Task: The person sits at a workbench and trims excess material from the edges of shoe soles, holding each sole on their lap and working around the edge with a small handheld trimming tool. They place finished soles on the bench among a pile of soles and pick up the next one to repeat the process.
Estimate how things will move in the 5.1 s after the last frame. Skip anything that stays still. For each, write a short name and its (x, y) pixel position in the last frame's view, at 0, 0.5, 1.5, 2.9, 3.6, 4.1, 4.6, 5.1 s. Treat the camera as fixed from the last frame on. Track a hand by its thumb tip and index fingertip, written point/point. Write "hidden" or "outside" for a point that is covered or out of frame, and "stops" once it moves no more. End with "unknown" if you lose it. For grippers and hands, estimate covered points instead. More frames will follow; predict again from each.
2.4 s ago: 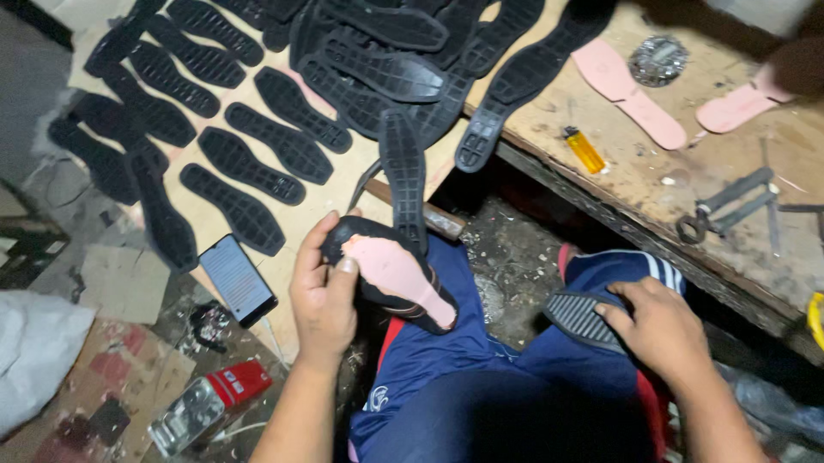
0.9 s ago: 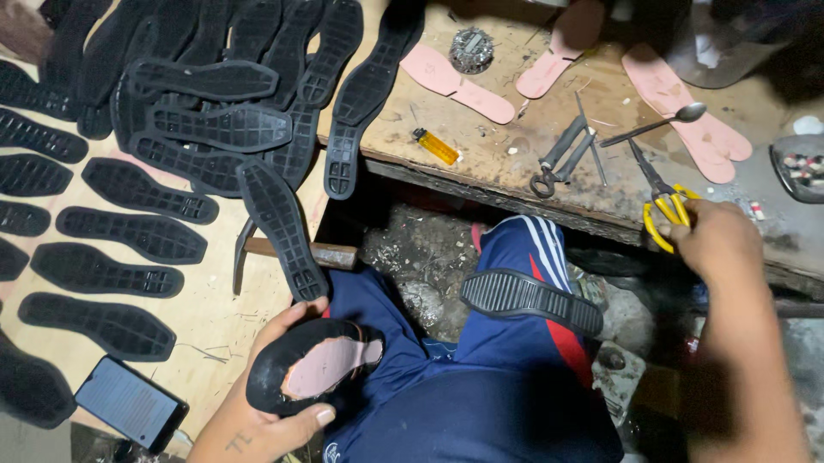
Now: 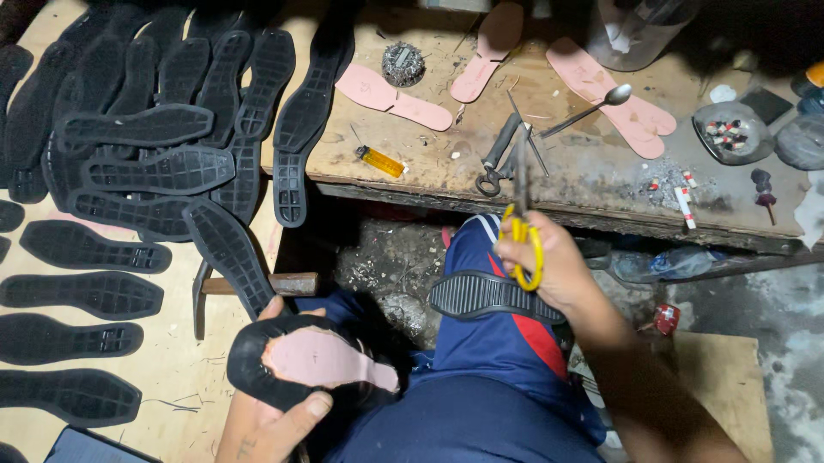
black shoe with pink underside and brown stripe: (315, 364) (353, 343) (349, 362) (250, 365) (254, 366) (230, 396) (217, 386) (259, 378)
black ribbed rubber sole: (496, 298) (496, 298) (496, 298) (496, 298) (397, 293) (253, 389) (257, 379) (221, 370)
yellow-handled scissors: (520, 219) (404, 310) (332, 312) hidden hidden hidden hidden hidden
left hand: (324, 399)/(280, 305) (337, 338)/(327, 274) (335, 340)/(339, 296) (183, 355)/(190, 313) (188, 354)/(193, 316) (182, 372)/(201, 321) (238, 365)/(208, 321) (168, 340)/(153, 327)
right hand: (500, 247)/(504, 228) (424, 327)/(418, 283) (369, 317)/(378, 288) unknown

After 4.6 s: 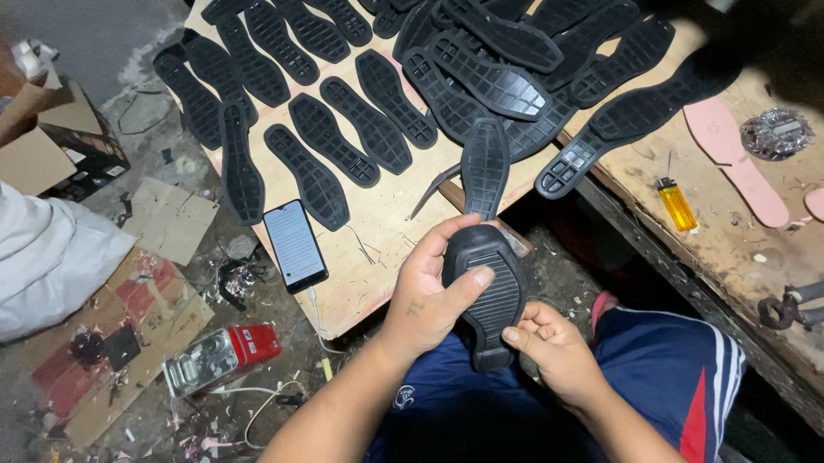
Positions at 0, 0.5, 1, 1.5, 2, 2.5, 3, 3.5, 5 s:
black shoe with pink underside and brown stripe: (453, 273) (438, 285) (425, 282) (408, 269) (423, 269) (450, 284) (457, 287) (518, 286) (496, 248)
black ribbed rubber sole: (489, 296) (458, 263) (438, 262) (440, 270) (472, 281) (501, 291) (512, 295) (502, 282) (564, 265)
left hand: (487, 274)/(481, 221) (424, 206)/(415, 187) (390, 209)/(387, 203) (457, 269)/(411, 234) (454, 250)/(443, 231) (493, 292)/(480, 248) (502, 301)/(488, 251) (530, 335)/(506, 257) (529, 276)/(526, 239)
right hand: (510, 332)/(506, 321) (494, 337)/(498, 298) (480, 342)/(493, 287) (479, 354)/(491, 297) (499, 369)/(537, 294) (490, 384)/(552, 315) (502, 377)/(558, 329) (519, 400)/(519, 314) (544, 386)/(580, 326)

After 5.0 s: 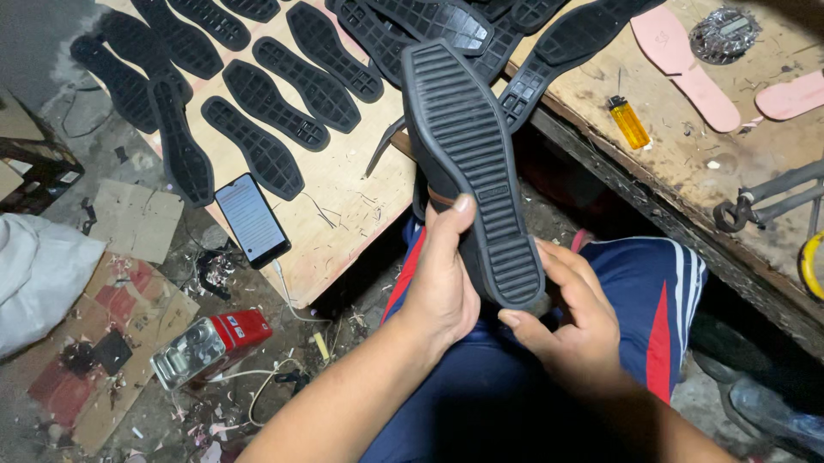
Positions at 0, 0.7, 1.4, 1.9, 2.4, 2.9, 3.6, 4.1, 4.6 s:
black shoe with pink underside and brown stripe: (440, 186) (438, 188) (414, 199) (479, 190) (499, 214) (472, 252) (480, 258) (417, 203) (411, 205)
black ribbed rubber sole: (479, 177) (480, 179) (436, 184) (431, 183) (444, 193) (513, 238) (522, 244) (442, 181) (437, 192)
left hand: (472, 208)/(469, 173) (463, 197)/(467, 173) (454, 206)/(474, 184) (465, 232)/(480, 181) (499, 261)/(497, 200) (533, 309)/(509, 225) (536, 309)/(520, 236) (489, 212)/(478, 193) (466, 204)/(474, 202)
right hand: (505, 316)/(532, 252) (511, 312)/(526, 251) (486, 320)/(518, 257) (473, 328)/(513, 286) (486, 316)/(506, 245) (536, 257)/(552, 232) (552, 253)/(558, 242) (517, 269)/(489, 250) (489, 312)/(519, 241)

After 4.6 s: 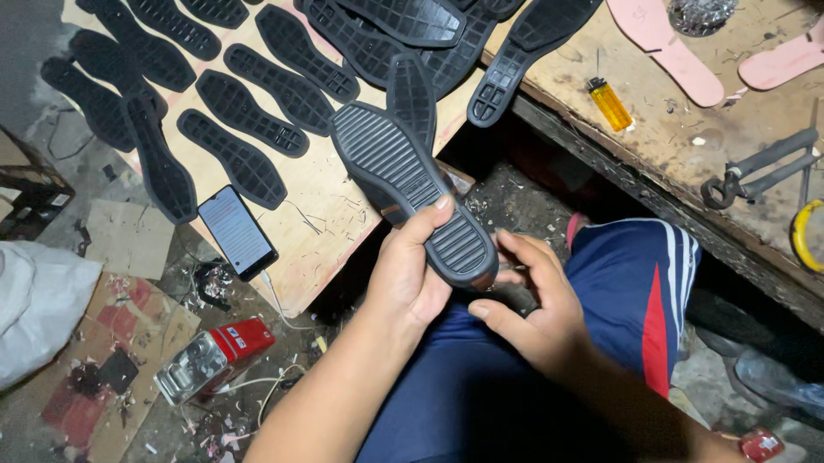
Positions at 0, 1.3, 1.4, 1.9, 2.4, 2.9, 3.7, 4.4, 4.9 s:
black shoe with pink underside and brown stripe: (389, 208) (451, 222) (456, 222) (457, 226) (448, 235) (467, 255) (484, 231) (436, 230) (448, 236)
black ribbed rubber sole: (415, 193) (418, 199) (422, 198) (421, 212) (410, 224) (427, 232) (440, 227) (385, 231) (395, 231)
thin yellowish stick tool: hidden hidden hidden hidden hidden outside (823, 235) (550, 303) (517, 308)
left hand: (444, 203)/(453, 200) (456, 259)/(456, 220) (458, 260)/(457, 221) (460, 270)/(453, 233) (461, 278)/(452, 241) (473, 285)/(463, 244) (486, 288)/(485, 235) (435, 278)/(437, 229) (450, 284)/(446, 228)
right hand: (478, 309)/(503, 236) outside outside outside outside outside outside (549, 299)/(533, 274) (499, 311)/(506, 290)

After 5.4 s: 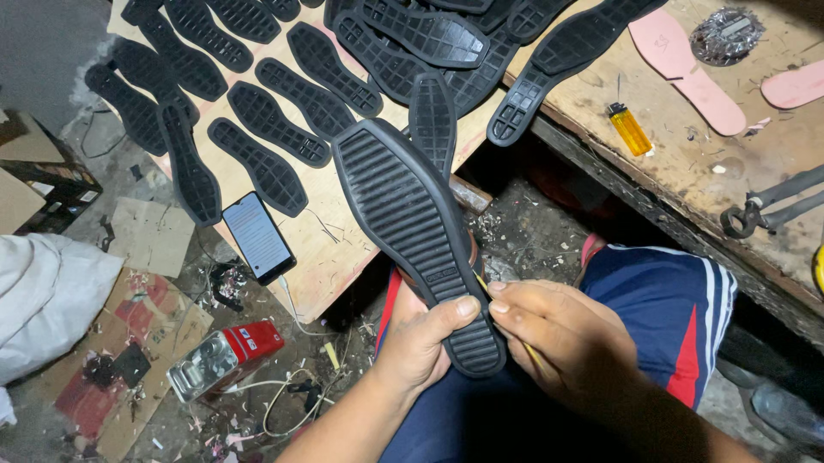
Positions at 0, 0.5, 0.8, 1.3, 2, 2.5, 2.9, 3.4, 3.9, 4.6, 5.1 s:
black shoe with pink underside and brown stripe: (470, 255) (468, 256) (465, 256) (458, 252) (458, 240) (394, 238) (391, 232) (385, 227) (386, 226) (397, 230) (400, 235)
black ribbed rubber sole: (420, 248) (417, 248) (415, 249) (404, 246) (415, 235) (420, 224) (415, 218) (411, 214) (411, 207) (413, 197) (419, 211)
thin yellowish stick tool: (512, 324) (510, 326) (513, 334) (495, 334) (521, 313) (524, 286) (535, 297) (534, 302) (524, 315) (489, 326) (539, 286)
left hand: (473, 305)/(468, 247) (463, 300)/(465, 249) (461, 301)/(462, 249) (455, 297)/(456, 242) (455, 272)/(457, 227) (452, 241)/(453, 224) (450, 230)/(452, 219) (447, 226)/(452, 220) (450, 222)/(445, 209) (466, 228)/(439, 207) (468, 241)/(437, 214)
right hand: (496, 327)/(496, 306) (513, 343)/(503, 320) (506, 341)/(498, 320) (510, 368)/(495, 353) (512, 321)/(505, 301) (518, 302)/(514, 287) (524, 311)/(519, 296) (524, 315)/(517, 298) (511, 325)/(503, 306) (483, 328)/(472, 312) (533, 292)/(525, 283)

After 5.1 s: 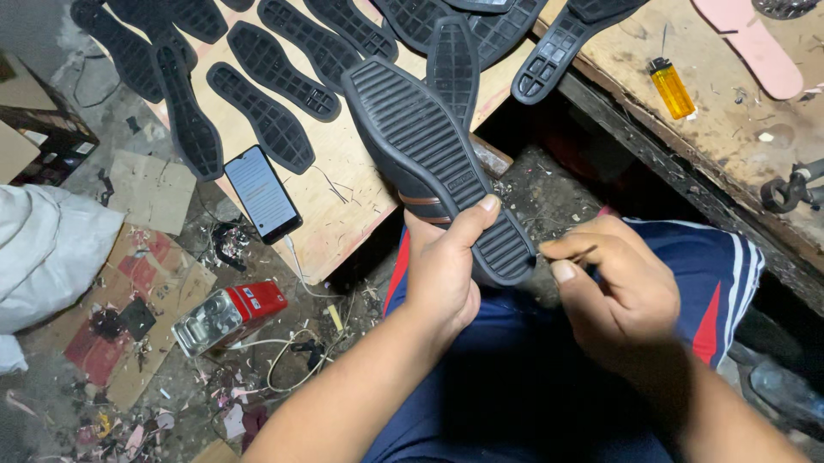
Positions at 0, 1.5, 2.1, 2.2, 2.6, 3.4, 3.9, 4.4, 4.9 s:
black shoe with pink underside and brown stripe: (417, 195) (440, 210) (453, 215) (454, 215) (454, 219) (477, 278) (476, 284) (479, 285) (462, 275)
black ribbed rubber sole: (439, 170) (467, 169) (483, 179) (484, 179) (485, 187) (502, 236) (493, 238) (492, 237) (484, 237)
thin yellowish stick tool: (568, 255) (511, 270) (520, 263) (523, 265) (518, 270) (559, 230) (611, 295) (539, 304) (584, 261)
left hand: (491, 204)/(458, 174) (516, 242)/(455, 173) (523, 254)/(468, 183) (520, 255)/(468, 180) (521, 261)/(479, 190) (508, 215)/(478, 172) (500, 214)/(460, 181) (503, 214)/(466, 178) (488, 227)/(471, 174)
right hand: (560, 261)/(553, 251) (538, 291)/(539, 274) (526, 275)/(526, 261) (524, 274)/(524, 260) (535, 275)/(532, 264) (511, 242)/(502, 235) (599, 287)/(571, 280) (516, 309)/(512, 301) (573, 265)/(555, 247)

